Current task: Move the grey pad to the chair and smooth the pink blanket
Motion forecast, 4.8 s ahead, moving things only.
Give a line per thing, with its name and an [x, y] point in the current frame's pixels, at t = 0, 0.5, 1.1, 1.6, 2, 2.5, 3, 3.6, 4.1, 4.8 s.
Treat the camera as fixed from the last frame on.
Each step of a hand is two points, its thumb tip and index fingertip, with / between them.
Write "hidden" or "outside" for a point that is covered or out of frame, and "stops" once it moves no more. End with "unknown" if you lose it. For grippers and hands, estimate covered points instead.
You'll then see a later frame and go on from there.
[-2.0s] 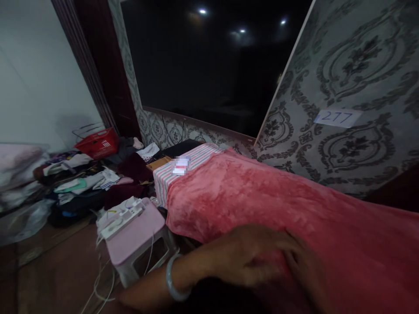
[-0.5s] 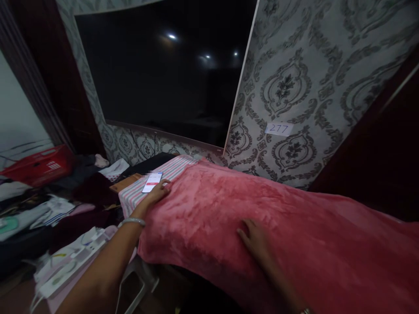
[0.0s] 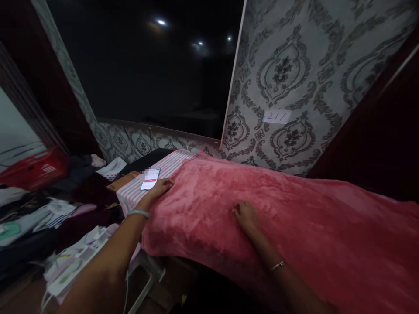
pink fleece blanket: [282, 225] [282, 225] [282, 225] [282, 225] [285, 226] [292, 233] [303, 241] [295, 245] [309, 235] [322, 249]
left hand: [173, 187]/[173, 185] [168, 177]/[168, 178] [177, 180]/[178, 177] [172, 179]/[177, 175] [169, 173]/[175, 170] [169, 162]/[173, 162] [170, 157]/[174, 158] [174, 153]/[175, 153] [205, 114]/[200, 112] [280, 139]/[282, 137]
right hand: [236, 209]/[235, 208] [241, 205]/[238, 210] [239, 205]/[233, 203] [237, 206]/[231, 205] [232, 208]/[235, 198] [230, 207]/[234, 195] [235, 204]/[235, 197] [277, 192]/[273, 190] [376, 163]/[367, 161] [412, 201]/[409, 198]

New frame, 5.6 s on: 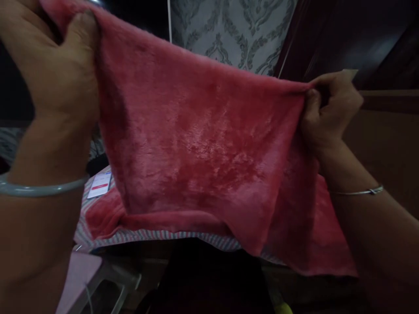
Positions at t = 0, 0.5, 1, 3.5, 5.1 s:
pink fleece blanket: [232, 161] [221, 199] [220, 201] [207, 200] [207, 185]
right hand: [309, 94]/[300, 92] [238, 135]/[234, 137] [224, 145]/[221, 146] [272, 197]/[267, 193] [332, 118]/[318, 120]

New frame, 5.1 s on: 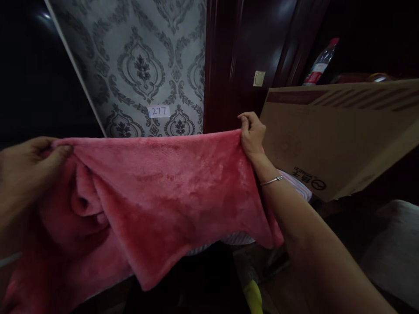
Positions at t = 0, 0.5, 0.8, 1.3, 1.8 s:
pink fleece blanket: [160, 201] [166, 214] [166, 210] [157, 203] [166, 195]
left hand: [69, 149]/[68, 146] [89, 170]/[94, 166] [159, 176]/[165, 165] [190, 197]/[192, 187] [185, 203]/[186, 203]
right hand: [243, 117]/[237, 119] [204, 146]/[200, 147] [195, 158]/[190, 158] [198, 187]/[192, 185] [274, 212]/[276, 206]

